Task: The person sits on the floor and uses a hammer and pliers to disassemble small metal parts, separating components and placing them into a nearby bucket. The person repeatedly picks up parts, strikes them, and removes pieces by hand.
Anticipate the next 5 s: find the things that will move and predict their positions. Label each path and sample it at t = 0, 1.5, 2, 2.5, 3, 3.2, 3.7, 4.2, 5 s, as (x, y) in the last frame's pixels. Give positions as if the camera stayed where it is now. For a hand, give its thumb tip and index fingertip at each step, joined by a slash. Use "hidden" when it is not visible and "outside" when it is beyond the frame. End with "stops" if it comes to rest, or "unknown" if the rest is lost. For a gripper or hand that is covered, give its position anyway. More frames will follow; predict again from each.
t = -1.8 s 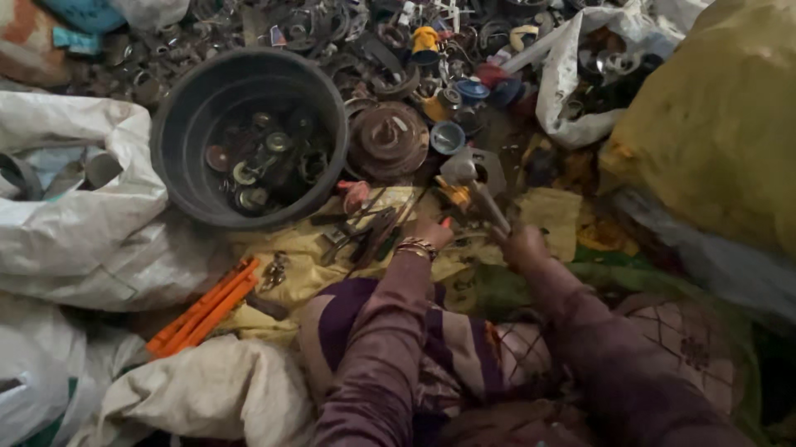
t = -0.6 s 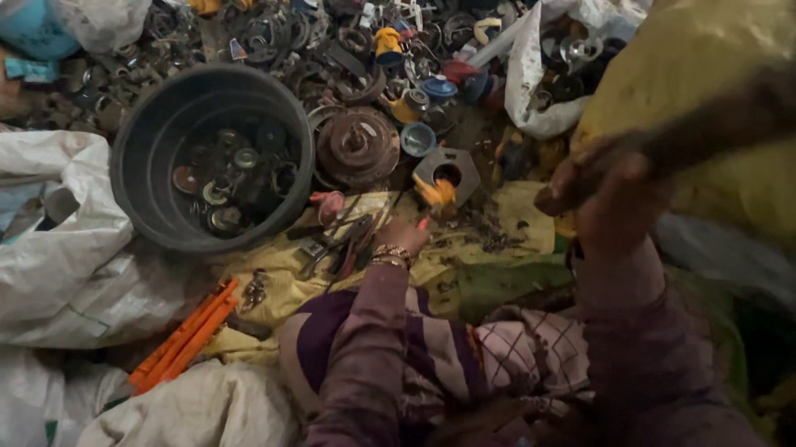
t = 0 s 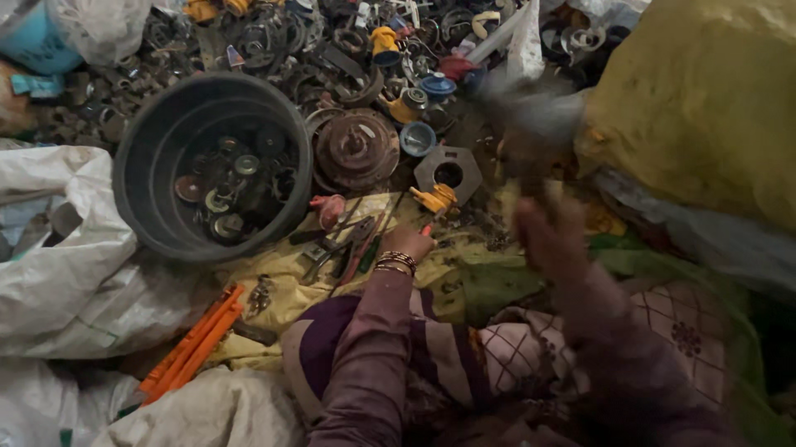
wooden-handled hammer: (532, 139) (701, 135) (477, 164) (471, 194) (734, 104) (464, 192) (726, 94) (520, 163) (741, 190)
red-handled pliers: (428, 227) (425, 218) (420, 216) (429, 218) (421, 216) (423, 217) (425, 216) (416, 211) (423, 215)
yellow metal regulator body with side stem: (435, 197) (432, 186) (427, 186) (437, 186) (431, 188) (430, 186) (435, 186) (427, 184) (421, 186)
left hand: (433, 238)/(416, 243) (434, 228)/(413, 237) (433, 226)/(412, 242) (436, 221)/(421, 240) (432, 225)/(412, 242) (432, 217)/(413, 238) (439, 224)/(418, 233) (437, 211)/(416, 208) (431, 223)/(418, 227)
right hand: (525, 209)/(519, 218) (627, 187)/(587, 185) (494, 205)/(499, 219) (489, 213)/(502, 227) (654, 152)/(618, 141) (487, 208)/(497, 211) (743, 135)/(689, 81) (520, 192)/(523, 211) (702, 234)/(646, 220)

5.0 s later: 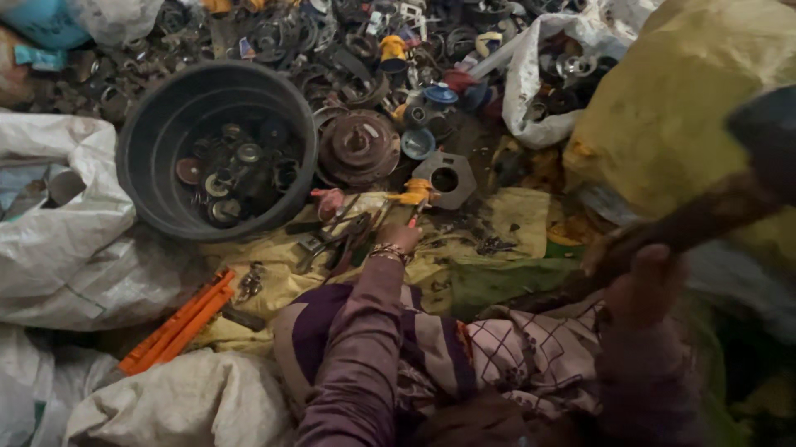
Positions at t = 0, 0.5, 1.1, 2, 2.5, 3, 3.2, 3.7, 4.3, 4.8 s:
wooden-handled hammer: (709, 209) (490, 175) (681, 138) (679, 157) (493, 205) (522, 252) (523, 252) (511, 252) (529, 244) (529, 244)
red-handled pliers: (414, 220) (417, 222) (418, 221) (412, 219) (392, 221) (408, 204) (403, 198) (367, 210) (353, 250) (381, 248)
yellow metal regulator body with side stem: (414, 192) (426, 200) (432, 200) (428, 195) (397, 202) (411, 167) (410, 181) (412, 280) (412, 280) (425, 269)
small metal collar ring: hidden hidden hidden hidden hidden hidden hidden (412, 283) (412, 283) (437, 280)
left hand: (422, 228)/(408, 232) (423, 233)/(405, 239) (428, 231)/(409, 234) (415, 227)/(400, 236) (396, 228)/(381, 239) (380, 209)/(375, 190) (375, 209)/(370, 192) (354, 220)/(352, 231) (399, 259)/(384, 264) (420, 271)/(409, 278)
right hand: (674, 246)/(625, 232) (487, 217)/(499, 204) (648, 172)/(610, 167) (675, 185)/(654, 162) (484, 240)/(486, 257) (501, 241)/(500, 255) (499, 240)/(498, 251) (491, 250)/(481, 257) (487, 281)/(494, 282) (485, 272)/(490, 269)

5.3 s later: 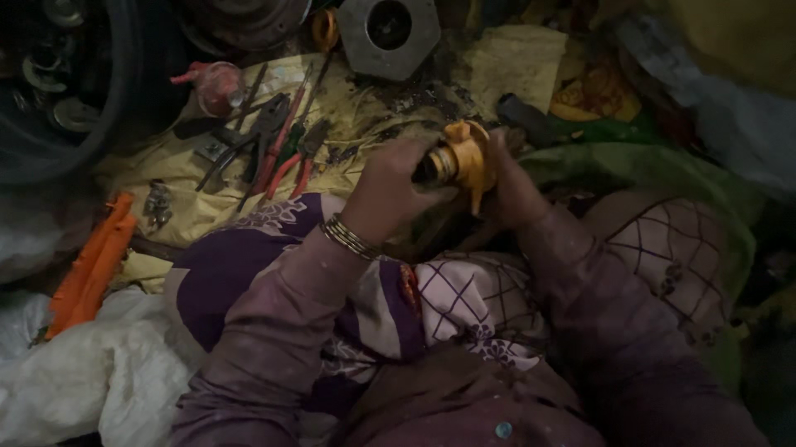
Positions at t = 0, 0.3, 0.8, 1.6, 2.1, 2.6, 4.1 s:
yellow metal regulator body with side stem: (465, 159) (454, 164) (457, 159) (464, 154) (484, 147) (477, 132) (447, 52)
small metal collar ring: (435, 165) (439, 172) (443, 167) (452, 164) (430, 170) (295, 69) hidden
left hand: (453, 189)/(439, 135) (437, 205)/(425, 174) (453, 188)/(449, 186) (451, 161)/(457, 177) (445, 148)/(457, 144) (200, 53)/(241, 23) (330, 43)/(347, 50)
right hand: (497, 128)/(452, 129) (474, 143)/(448, 137) (485, 141)/(472, 121) (493, 146)/(477, 114) (535, 115)/(496, 101) (510, 110)/(506, 97) (455, 53)/(491, 10)

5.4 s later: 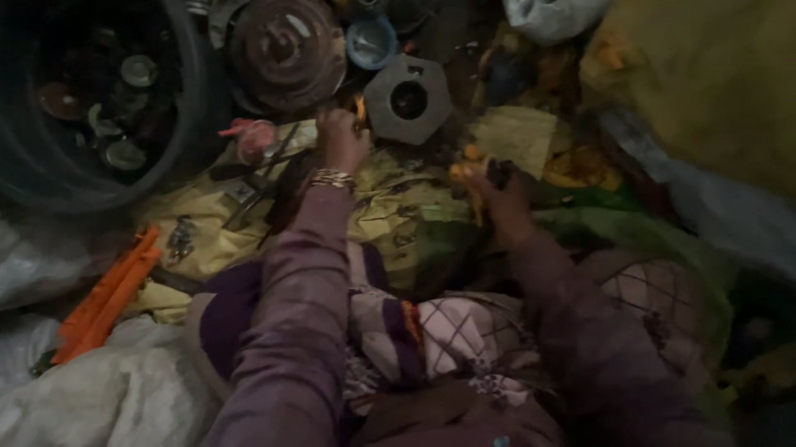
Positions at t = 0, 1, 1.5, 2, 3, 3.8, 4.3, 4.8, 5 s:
wooden-handled hammer: (500, 176) (500, 176) (500, 176) (500, 176) (500, 176) (500, 176) (500, 176) (503, 212) (512, 206)
red-handled pliers: (321, 209) (321, 209) (321, 209) (329, 209) (451, 226) (435, 224) (340, 189) (366, 193) (383, 192)
yellow metal regulator body with side stem: (471, 176) (454, 161) (478, 159) (469, 162) (509, 160) (480, 153) (369, 119) (391, 137) (402, 134)
small orange ring piece: (359, 112) (350, 209) hidden hidden hidden hidden hidden hidden hidden
left hand: (369, 129)/(357, 118) (375, 214)/(354, 206) (315, 193)/(305, 200) (328, 198)/(306, 203) (436, 236)/(455, 230) (450, 233)/(450, 233) (392, 164)/(389, 175) (419, 173)/(412, 175) (429, 182)/(426, 184)
right hand: (470, 171)/(491, 173) (457, 161)/(470, 154) (483, 155)/(481, 141) (507, 141)/(473, 137) (541, 161)/(516, 145) (517, 154)/(496, 150) (507, 192)/(497, 190) (510, 184)/(505, 187) (512, 183)/(507, 187)

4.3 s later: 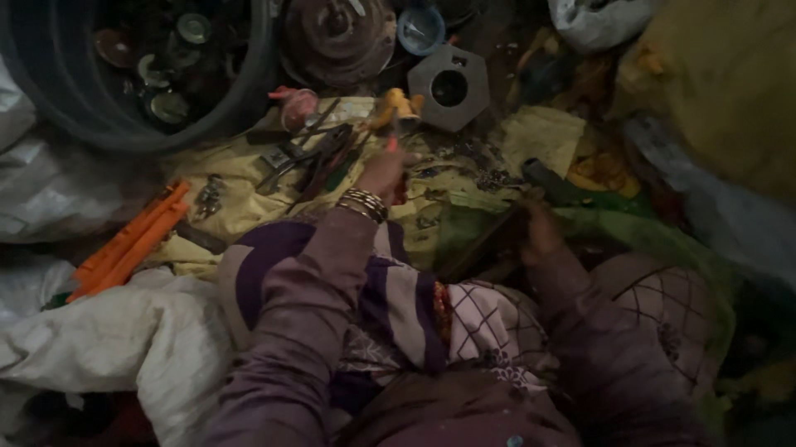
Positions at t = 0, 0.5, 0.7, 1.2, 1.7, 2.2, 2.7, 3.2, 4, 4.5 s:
wooden-handled hammer: (535, 192) (533, 200) (540, 196) (531, 106) (517, 123) (461, 150) (495, 114) (510, 106) (426, 133) (545, 86)
red-handled pliers: (394, 149) (417, 161) (426, 165) (418, 167) (412, 164) (410, 168) (395, 157) (383, 158) (392, 163) (395, 160)
yellow metal regulator body with side stem: (398, 109) (415, 130) (425, 130) (424, 133) (415, 129) (404, 132) (397, 114) (389, 110) (395, 110) (400, 110)
left hand: (415, 156)/(409, 166) (438, 168)/(431, 169) (445, 179)/(443, 181) (430, 181)/(428, 182) (424, 177)/(422, 173) (423, 180)/(423, 179) (406, 175)/(411, 171) (389, 172)/(391, 167) (398, 169)/(406, 172) (402, 168)/(408, 171)
right hand: (520, 197)/(510, 195) (525, 188)/(519, 191) (527, 189)/(520, 192) (507, 168)/(532, 141) (503, 172)/(523, 158) (463, 176)/(477, 154) (492, 156)/(508, 174) (503, 149)/(504, 155) (443, 163)/(461, 154) (532, 138)/(528, 157)

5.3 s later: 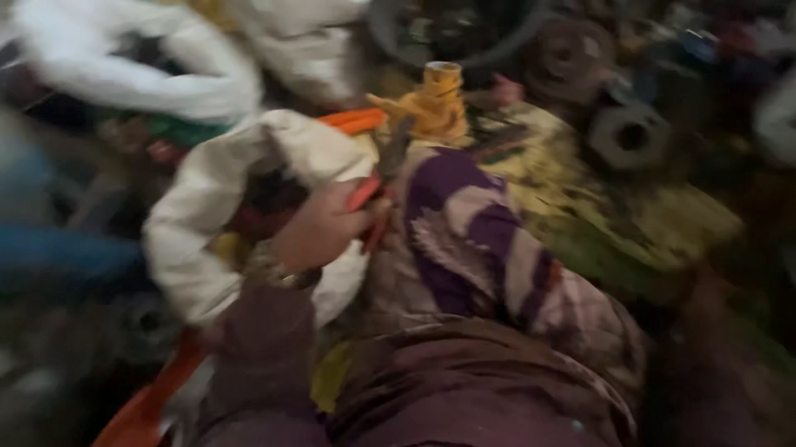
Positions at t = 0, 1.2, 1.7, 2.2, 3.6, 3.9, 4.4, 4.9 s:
red-handled pliers: (378, 184) (493, 187) (543, 221) (543, 221) (543, 221) (506, 236) (532, 205) (606, 222)
yellow regulator body with black cap: (642, 52) (642, 52) (642, 52) (639, 47) (634, 223) (669, 212) (680, 215) (665, 215)
left hand: (382, 205)/(386, 213) (482, 200)/(465, 205) (546, 175)/(540, 164) (605, 87)/(609, 47) (534, 240)/(531, 221) (479, 241)/(462, 235) (508, 222)/(487, 230) (562, 241)/(564, 255)
right hand: (697, 259)/(690, 271) (653, 249)/(694, 256) (623, 232)/(621, 234) (598, 249)/(590, 254) (646, 253)/(625, 241) (679, 245)/(640, 224) (675, 235)/(648, 216) (673, 243)/(656, 221)

